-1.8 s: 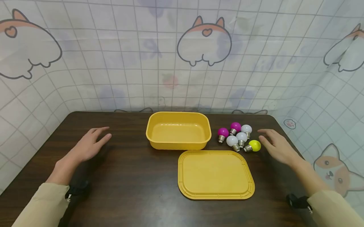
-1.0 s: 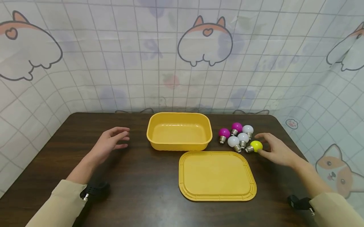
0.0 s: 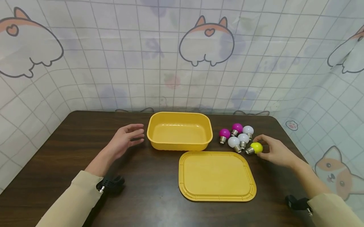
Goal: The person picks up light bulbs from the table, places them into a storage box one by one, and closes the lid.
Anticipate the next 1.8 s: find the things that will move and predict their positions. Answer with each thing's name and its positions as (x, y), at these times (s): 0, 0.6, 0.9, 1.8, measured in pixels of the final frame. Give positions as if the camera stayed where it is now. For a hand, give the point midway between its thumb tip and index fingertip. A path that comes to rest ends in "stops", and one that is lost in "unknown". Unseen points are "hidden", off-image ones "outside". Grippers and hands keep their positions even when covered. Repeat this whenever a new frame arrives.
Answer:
yellow light bulb: (255, 148) (255, 149) (254, 148) (244, 134)
right hand: (252, 148) (251, 148) (250, 146) (241, 132)

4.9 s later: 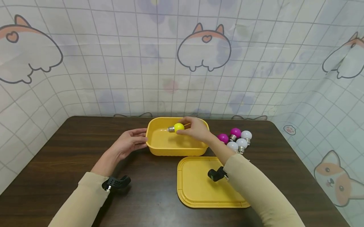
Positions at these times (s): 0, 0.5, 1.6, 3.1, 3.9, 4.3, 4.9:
yellow light bulb: (177, 129) (172, 129) (164, 131) stops
right hand: (177, 128) (171, 128) (164, 130) (174, 126) (198, 118) (207, 121) (217, 123)

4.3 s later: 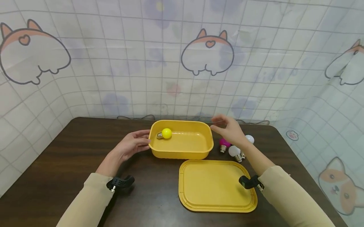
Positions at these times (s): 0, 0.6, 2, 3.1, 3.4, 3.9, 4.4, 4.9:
right hand: (209, 124) (219, 126) (240, 128) (252, 132) (250, 134) (246, 134) stops

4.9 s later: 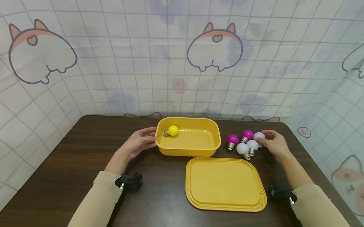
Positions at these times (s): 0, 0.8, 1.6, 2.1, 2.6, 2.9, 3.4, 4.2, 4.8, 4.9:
white light bulb: (259, 139) (262, 133) (258, 126) (253, 123) (246, 122) (241, 121) (233, 121) (220, 122) (210, 123) (209, 123)
right hand: (255, 133) (258, 128) (255, 122) (249, 119) (244, 118) (240, 117) (231, 118) (219, 119) (209, 120) (208, 121)

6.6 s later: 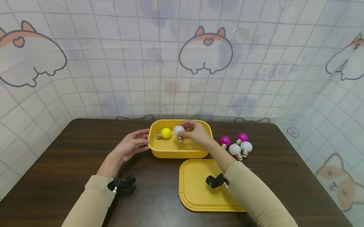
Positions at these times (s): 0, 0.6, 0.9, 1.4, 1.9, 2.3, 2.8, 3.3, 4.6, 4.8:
white light bulb: (179, 132) (174, 134) (170, 135) (168, 137) (165, 139) (158, 143) stops
right hand: (178, 129) (174, 131) (170, 132) (168, 134) (165, 137) (166, 136) (173, 134) (185, 128) (205, 125) (209, 126)

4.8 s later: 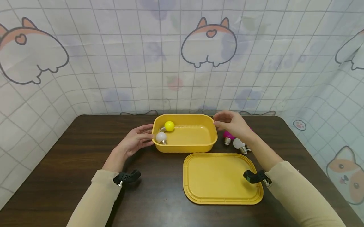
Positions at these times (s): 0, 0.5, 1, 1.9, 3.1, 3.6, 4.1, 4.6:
white light bulb: (249, 148) (249, 148) (249, 148) (249, 148) (249, 148) (251, 144) stops
right hand: (212, 121) (221, 122) (230, 124) (246, 130) (250, 134) stops

